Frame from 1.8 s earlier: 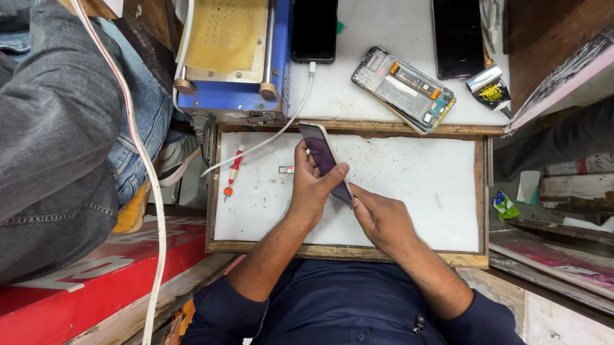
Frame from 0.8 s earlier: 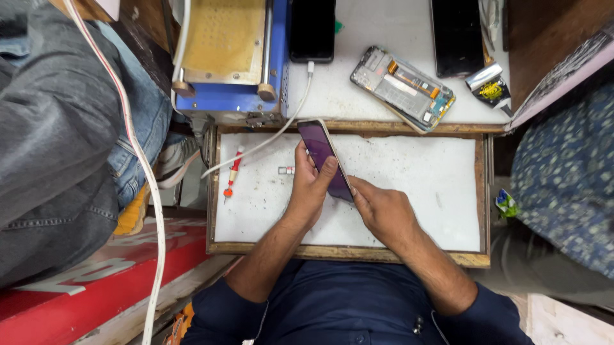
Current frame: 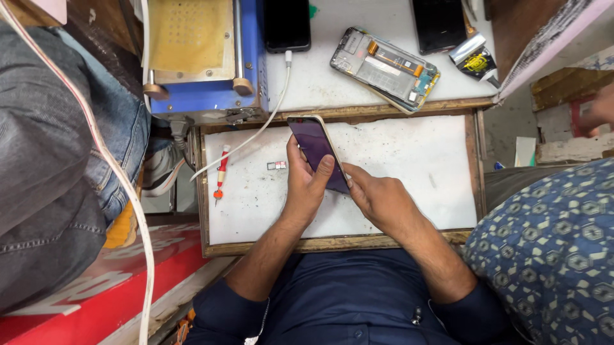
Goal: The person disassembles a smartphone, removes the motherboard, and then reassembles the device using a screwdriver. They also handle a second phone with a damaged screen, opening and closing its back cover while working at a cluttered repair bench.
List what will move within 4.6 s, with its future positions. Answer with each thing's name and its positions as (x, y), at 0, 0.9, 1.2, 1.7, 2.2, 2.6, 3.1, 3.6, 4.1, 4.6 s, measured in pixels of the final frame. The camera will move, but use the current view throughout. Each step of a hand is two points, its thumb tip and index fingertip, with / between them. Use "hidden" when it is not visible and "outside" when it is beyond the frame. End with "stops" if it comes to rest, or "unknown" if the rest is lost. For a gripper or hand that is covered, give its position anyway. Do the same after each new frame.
smartphone with damaged purple screen: (319, 155) (340, 158) (342, 153) (346, 163) (346, 168) (348, 168) (351, 175) (326, 164) (326, 167) (343, 170)
left hand: (332, 155)/(308, 128) (354, 168)/(326, 128) (365, 178)/(322, 126) (357, 185)/(323, 136) (348, 186)/(330, 137) (343, 184)/(338, 140) (344, 188)/(343, 147) (306, 152)/(296, 147) (314, 155)/(298, 149) (351, 165)/(332, 145)
right hand: (350, 185)/(345, 165) (364, 157)/(358, 138) (366, 151)/(358, 142) (372, 157)/(365, 150) (378, 165)/(369, 160) (382, 172)/(374, 164) (395, 181)/(382, 160) (375, 186)/(370, 162) (373, 188)/(361, 172) (384, 193)/(362, 173)

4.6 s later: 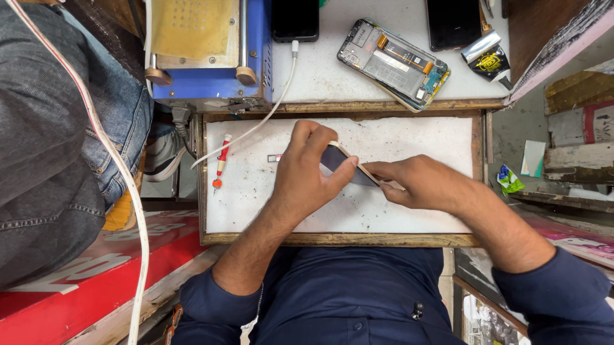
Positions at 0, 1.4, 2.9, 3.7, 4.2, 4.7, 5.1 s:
smartphone with damaged purple screen: (345, 166) (368, 157) (365, 154) (368, 157) (353, 156) (359, 156) (358, 161)
left hand: (353, 161)/(335, 139) (358, 162)/(362, 126) (356, 157)/(364, 114) (361, 162)/(370, 117) (361, 180)/(323, 123) (353, 181)/(333, 125) (335, 182)/(339, 131)
right hand: (385, 191)/(364, 170) (388, 165)/(380, 149) (385, 163)/(373, 148) (388, 157)/(385, 145) (379, 162)/(373, 134) (392, 159)/(381, 140) (398, 172)/(382, 156)

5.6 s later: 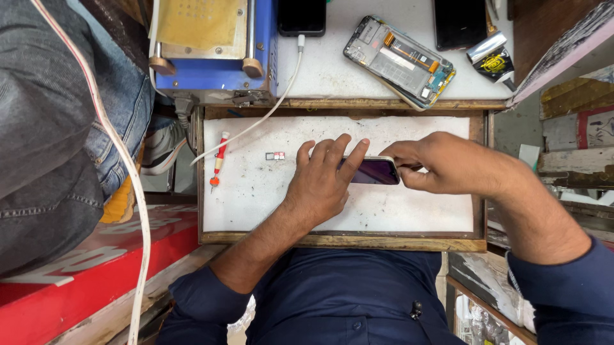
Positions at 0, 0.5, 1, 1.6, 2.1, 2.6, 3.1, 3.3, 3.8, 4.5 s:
smartphone with damaged purple screen: (366, 171) (366, 160) (365, 171) (360, 173) (360, 161) (335, 153) (352, 163) (357, 163) (356, 168) (354, 170)
pink phone back cover with cream inside: hidden hidden (366, 170) (360, 172) (359, 160) (355, 161) (351, 162) (356, 162) (353, 165) (339, 157)
left hand: (338, 178)/(365, 141) (342, 182)/(350, 142) (354, 205)/(353, 180) (344, 204)/(335, 175) (342, 194)/(340, 174) (299, 167)/(312, 159) (332, 197)/(336, 173) (336, 201)/(342, 175) (325, 210)/(333, 181) (310, 196)/(316, 161)
right hand: (400, 175)/(383, 158) (401, 151)/(384, 142) (401, 142)/(382, 134) (395, 159)/(400, 131) (380, 150)/(391, 127) (392, 146)/(389, 114) (373, 151)/(381, 124) (377, 145)/(386, 126) (374, 143)/(385, 128) (375, 142)/(378, 125)

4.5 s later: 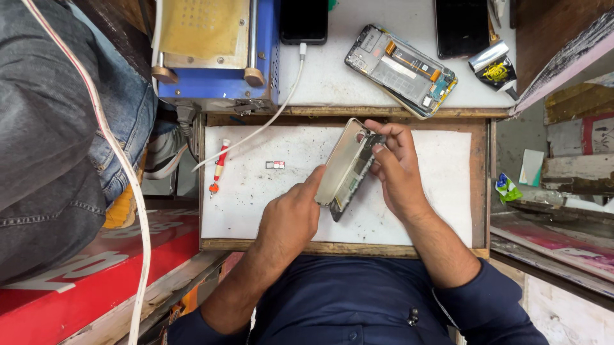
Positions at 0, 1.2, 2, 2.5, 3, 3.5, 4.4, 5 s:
smartphone with damaged purple screen: (356, 176) (368, 178) (367, 177) (367, 178) (374, 175) (350, 178) (331, 184) (330, 186)
pink phone back cover with cream inside: (341, 163) (321, 165) (321, 165) (325, 165) (326, 161) (255, 160) (251, 164) (251, 164)
small red and white screwdriver: (220, 165) (220, 165) (220, 165) (220, 165) (220, 165) (220, 165) (225, 159) (314, 155)
SIM card tray: (275, 165) hidden (293, 166) (242, 177) stops
left hand: (311, 202)/(317, 167) (293, 174)/(290, 170) (290, 172)/(290, 159) (326, 195)/(304, 160) (344, 187)/(325, 147) (273, 175)/(247, 143) (220, 170)/(219, 152) (310, 159)/(302, 138)
right hand: (377, 148)/(380, 131) (395, 147)/(389, 128) (394, 150)/(388, 127) (395, 148)/(388, 127) (404, 143)/(399, 124) (377, 145)/(371, 123) (347, 181)/(337, 160) (345, 190)/(336, 175)

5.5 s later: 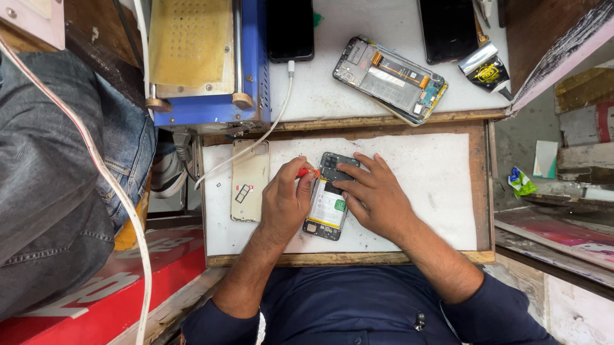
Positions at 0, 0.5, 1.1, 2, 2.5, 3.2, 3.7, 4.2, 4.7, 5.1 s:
smartphone with damaged purple screen: (331, 196) (333, 195) (334, 194) (335, 194) (336, 194) (318, 182) (329, 185) (317, 192) (322, 203) (324, 206)
small red and white screwdriver: (308, 172) hidden hidden (305, 173) (303, 210) (301, 254) (323, 253) (298, 211) (298, 214) (298, 216)
left hand: (312, 173)/(302, 158) (323, 176)/(318, 164) (327, 169)/(321, 152) (318, 172)/(317, 144) (328, 225)/(315, 194) (282, 221)/(324, 195) (289, 205)/(336, 201) (310, 214)/(329, 193) (309, 223)/(330, 202) (311, 227)/(336, 203)
right hand: (348, 197)/(337, 184) (350, 196)/(339, 183) (354, 191)/(343, 176) (347, 204)/(340, 182) (378, 184)/(355, 157) (366, 181)/(356, 168) (357, 192)/(349, 189) (348, 189)/(338, 181) (346, 201)/(340, 197) (347, 208)/(341, 205)

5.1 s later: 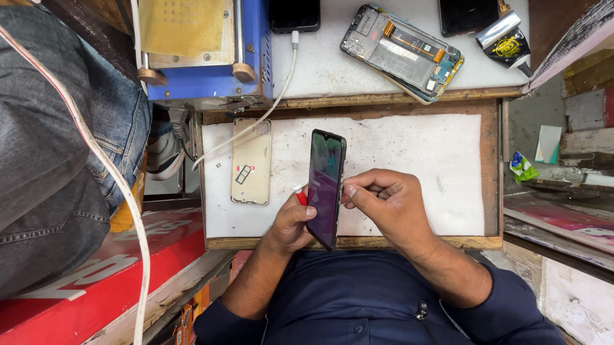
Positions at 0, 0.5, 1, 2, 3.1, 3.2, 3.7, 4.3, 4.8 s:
smartphone with damaged purple screen: (326, 189) (330, 190) (332, 192) (336, 198) (353, 181) (353, 181) (356, 181) (356, 179) (354, 184)
small red and white screwdriver: (302, 198) (303, 199) (301, 204) (309, 203) (325, 203) (325, 204) (326, 204) (324, 203) (322, 207)
left hand: (313, 211)/(338, 187) (316, 213)/(337, 192) (318, 217)/(338, 196) (315, 217)/(344, 204) (356, 230)/(330, 165) (355, 230)/(332, 165) (355, 228)/(330, 163) (354, 229)/(331, 162) (354, 235)/(341, 172)
right hand: (351, 191)/(345, 188) (355, 190)/(351, 189) (360, 189)/(356, 189) (364, 188)/(371, 150) (375, 194)/(370, 143) (375, 194)/(371, 144) (376, 194)/(377, 151) (381, 199)/(375, 143) (371, 198)/(371, 129)

